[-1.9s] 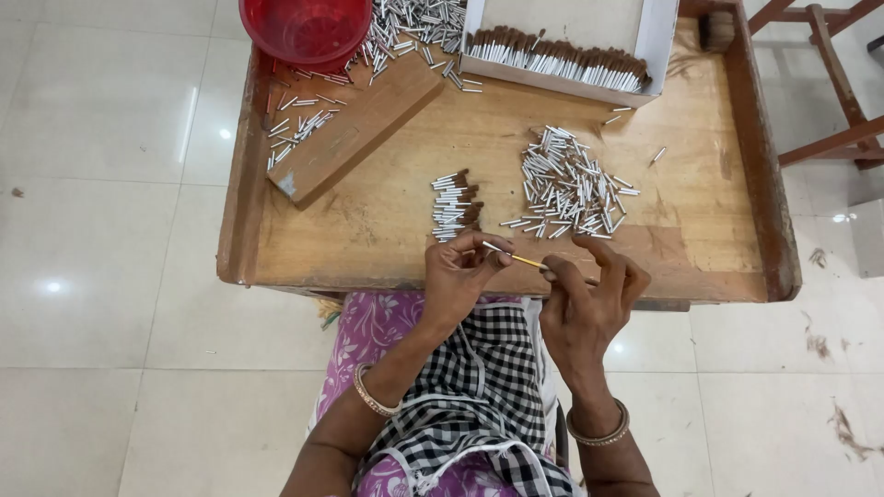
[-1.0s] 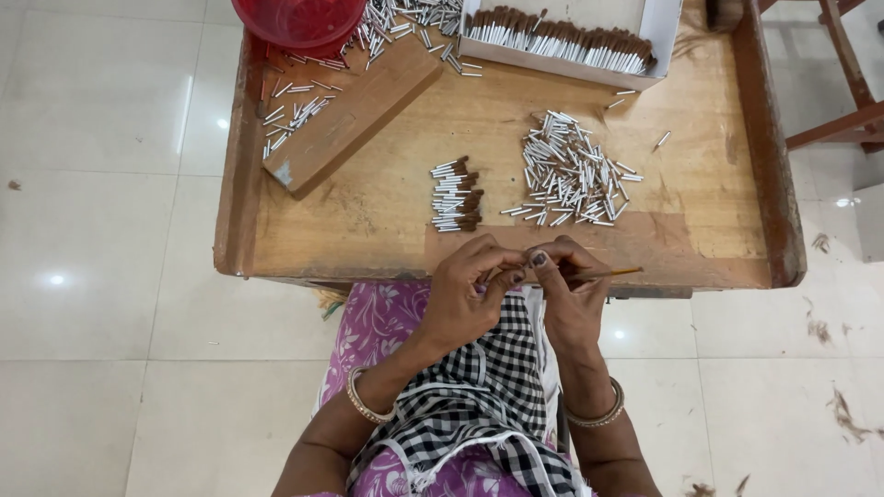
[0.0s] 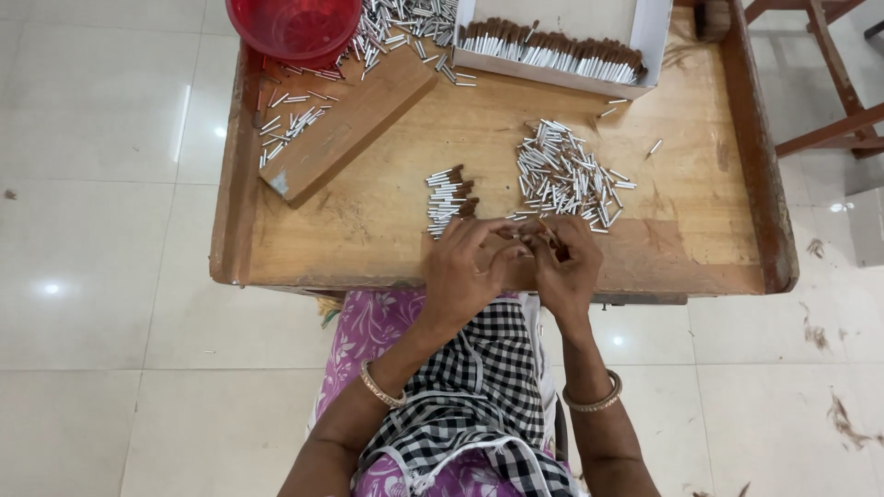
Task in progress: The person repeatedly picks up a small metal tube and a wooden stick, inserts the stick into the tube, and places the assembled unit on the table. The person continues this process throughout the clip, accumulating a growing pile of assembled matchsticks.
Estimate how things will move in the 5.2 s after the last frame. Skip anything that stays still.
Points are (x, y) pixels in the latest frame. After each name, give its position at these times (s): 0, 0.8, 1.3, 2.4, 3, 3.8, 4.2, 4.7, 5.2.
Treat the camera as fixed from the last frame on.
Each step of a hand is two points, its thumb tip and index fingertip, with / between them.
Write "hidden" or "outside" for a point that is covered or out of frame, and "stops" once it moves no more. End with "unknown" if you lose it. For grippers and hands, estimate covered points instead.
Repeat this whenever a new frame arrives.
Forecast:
thin wooden stick with yellow tip: (555, 242) (554, 264) (580, 276) (553, 237) (559, 258) (562, 264) (589, 271) (526, 251) (547, 246)
small metal tube with brown bristles: (526, 240) (499, 241) (522, 264) hidden hidden hidden hidden hidden hidden
small metal tube with brown bristles: hidden hidden hidden (530, 238) (501, 236) (517, 244) (525, 261) (479, 219) hidden
small metal tube with brown bristles: hidden hidden hidden (507, 216) (507, 216) (507, 216) (507, 216) (507, 216) (526, 248)
left hand: (514, 247)/(509, 225) (509, 245)/(507, 237) (515, 272)/(523, 261) (519, 240)/(516, 230) (511, 239)/(508, 232) (511, 255)/(518, 241) (515, 272)/(525, 258) (465, 227)/(474, 213) (513, 243)/(512, 241)
right hand: (532, 236)/(529, 227) (548, 259)/(538, 251) (531, 257)/(530, 255) (536, 238)/(534, 229) (561, 256)/(549, 247) (546, 259)/(545, 247) (537, 255)/(532, 254) (524, 242)/(519, 236) (538, 242)/(537, 224)

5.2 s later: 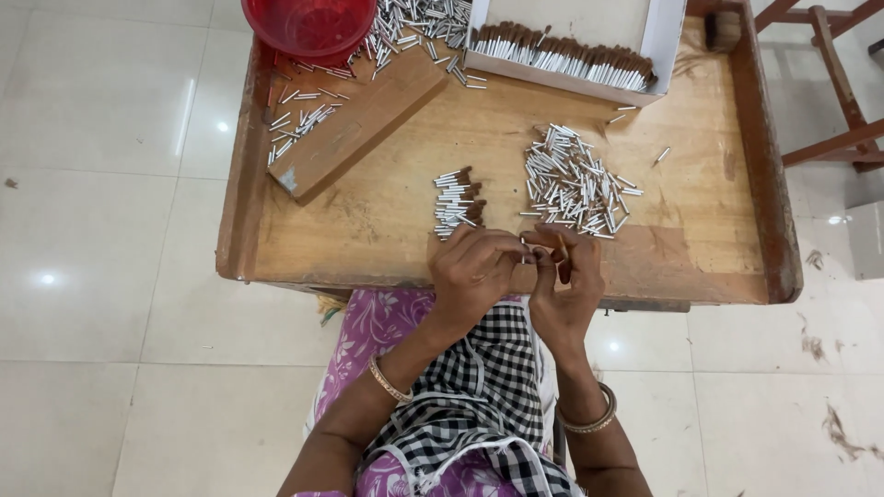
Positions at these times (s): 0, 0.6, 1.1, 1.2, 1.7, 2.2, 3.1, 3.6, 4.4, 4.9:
thin wooden stick with yellow tip: (552, 253) (554, 269) (575, 280) (588, 292) (560, 295) (542, 215) (565, 262) (587, 274) (583, 256) (568, 276)
small metal tube with brown bristles: (532, 253) (497, 247) (526, 256) (529, 266) (519, 257) (479, 205) hidden hidden hidden hidden
small metal tube with brown bristles: hidden hidden hidden hidden hidden hidden (512, 240) (545, 247) (476, 196) hidden
left hand: (519, 248)/(519, 246) (508, 250)/(505, 246) (517, 266)/(525, 256) (522, 275)/(528, 267) (518, 268)/(522, 260) (484, 237)/(487, 209) (525, 245)/(522, 237) (539, 254)/(546, 242) (463, 203)/(473, 192) (527, 251)/(527, 247)
right hand: (543, 248)/(543, 230) (556, 268)/(545, 259) (546, 265)/(543, 248) (538, 262)/(536, 257) (532, 274)/(527, 263) (545, 220)/(541, 207) (566, 261)/(557, 250) (553, 243)/(553, 239) (570, 250)/(566, 234) (553, 263)/(557, 246)

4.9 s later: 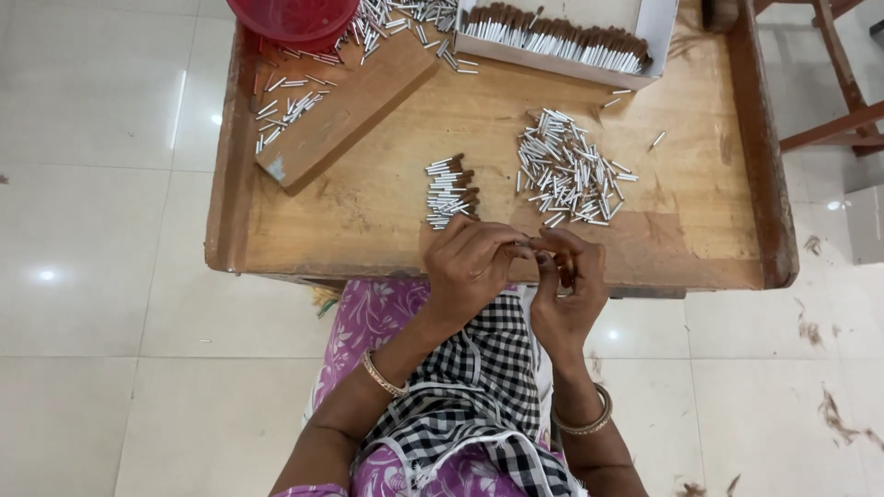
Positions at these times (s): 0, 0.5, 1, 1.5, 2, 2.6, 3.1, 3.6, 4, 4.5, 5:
thin wooden stick with yellow tip: (561, 265) (548, 266) (550, 262) (586, 278) (543, 291) (561, 225) (558, 246) (552, 254) (565, 269) (555, 286) (550, 228)
small metal tube with brown bristles: (532, 247) (491, 242) (486, 227) (529, 261) (512, 252) (465, 201) hidden hidden hidden hidden hidden
small metal tube with brown bristles: hidden hidden hidden hidden hidden hidden (533, 239) (498, 233) (526, 248) (519, 248) hidden
left hand: (518, 241)/(518, 236) (497, 241)/(497, 237) (494, 236)/(499, 229) (512, 273)/(528, 264) (513, 270)/(519, 264) (446, 228)/(459, 198) (515, 234)/(518, 229) (505, 234)/(502, 227) (516, 258)/(521, 245) (518, 260)/(522, 252) (504, 233)/(504, 221)
right hand: (545, 253)/(549, 235) (552, 265)/(541, 257) (551, 262)/(544, 250) (538, 256)/(536, 257) (517, 266)/(527, 274) (572, 235)/(562, 216) (544, 242)/(542, 225) (555, 253)/(541, 243) (529, 250)/(531, 233) (524, 265)/(523, 260) (562, 235)/(555, 218)

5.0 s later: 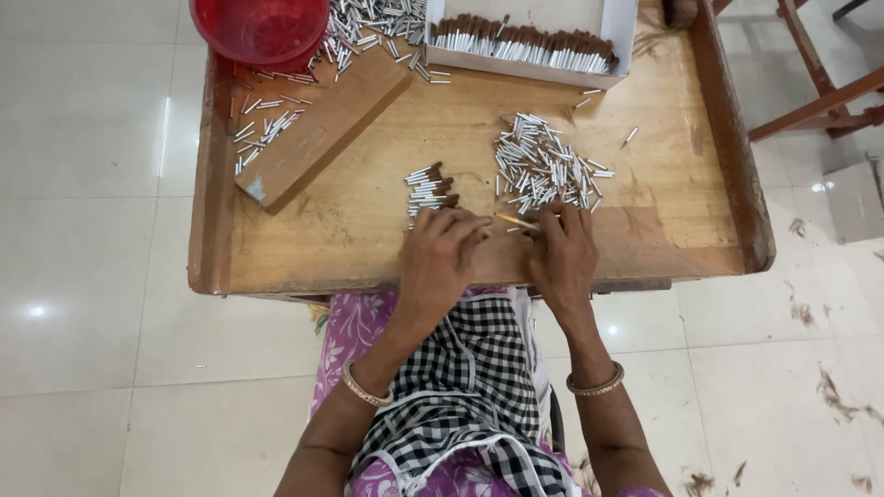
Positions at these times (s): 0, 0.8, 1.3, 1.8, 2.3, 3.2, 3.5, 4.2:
thin wooden stick with yellow tip: (532, 226) (534, 266) (533, 263) (534, 268) (531, 266) (549, 281) (570, 279) (510, 280)
small metal tube with brown bristles: hidden (480, 244) (474, 243) (480, 245) (468, 246) (501, 262) (509, 260) (467, 237)
left hand: (486, 234)/(485, 222) (495, 249)/(491, 243) (486, 251)/(486, 243) (496, 250)/(490, 247) (481, 252)/(479, 245) (500, 276)/(501, 260) (502, 280)/(508, 260) (467, 249)/(478, 241)
right hand: (544, 232)/(536, 217) (535, 265)/(523, 256) (539, 262)/(524, 254) (537, 268)/(524, 257) (534, 263)/(521, 257) (505, 259)/(507, 255) (519, 254)/(516, 257) (506, 270)/(496, 267)

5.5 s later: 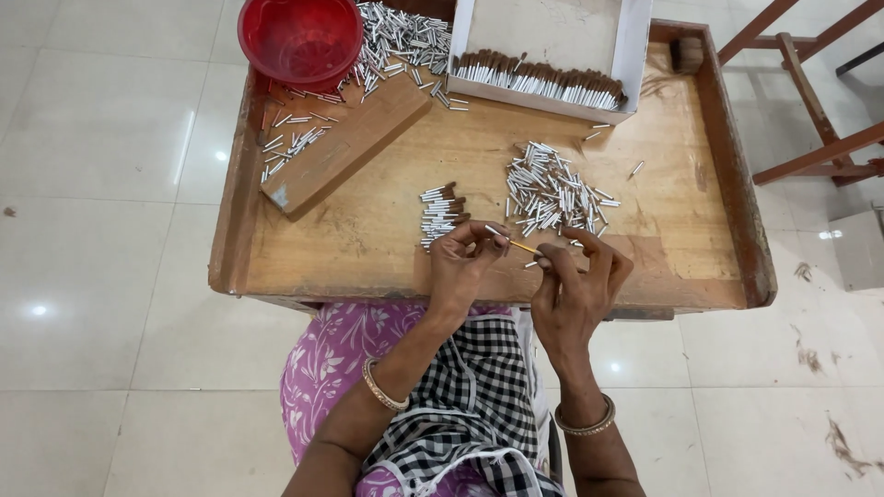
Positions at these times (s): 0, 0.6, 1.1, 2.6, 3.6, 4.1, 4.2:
thin wooden stick with yellow tip: (550, 257) (559, 251) (620, 259) (507, 231) (474, 223) (449, 228) (449, 228)
small metal tube with brown bristles: (496, 232) (499, 211) (554, 244) hidden hidden hidden hidden
left hand: (505, 241)/(506, 233) (509, 217)/(514, 211) (544, 251)/(549, 238) (435, 216)/(442, 208) (410, 192)/(428, 159) (407, 183)/(429, 147) (403, 182)/(427, 148)
right hand: (551, 258)/(541, 252) (557, 257)/(553, 247) (561, 241)/(562, 239) (528, 255)/(530, 226) (527, 234)/(524, 208) (486, 197)/(487, 160) (513, 213)/(521, 165)

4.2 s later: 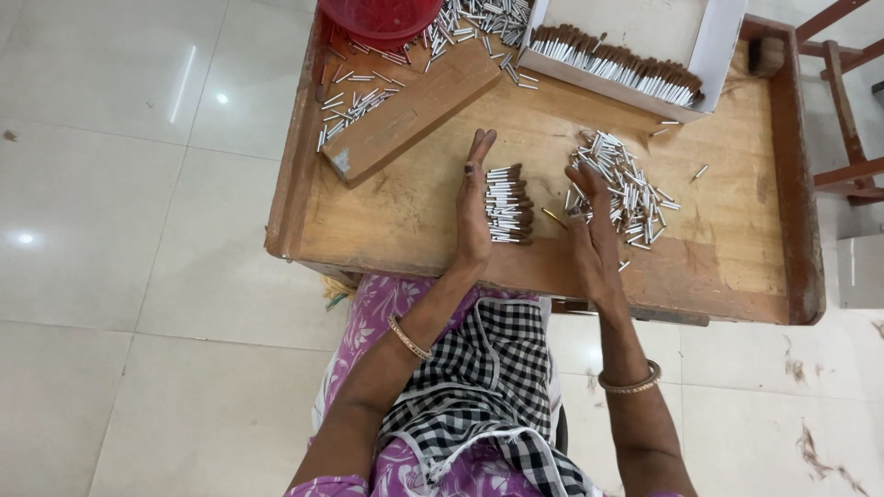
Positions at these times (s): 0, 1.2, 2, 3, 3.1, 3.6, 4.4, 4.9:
bunch of bristle-tipped metal tubes: (507, 206) (517, 239) (515, 209) (526, 199) (536, 182) (520, 170) (552, 270) (596, 240)
left hand: (466, 168)/(489, 132) (499, 215)/(520, 176) (458, 196)/(479, 163) (443, 193)/(484, 175) (436, 197)/(479, 180) (430, 205)/(476, 198) (543, 241)/(538, 236) (531, 222)/(534, 225)
right hand: (575, 214)/(589, 164) (512, 256)/(503, 222) (509, 225)/(490, 196) (530, 215)/(531, 192) (532, 185)/(537, 169) (532, 168)/(522, 155) (525, 275)/(513, 249) (569, 242)/(573, 212)

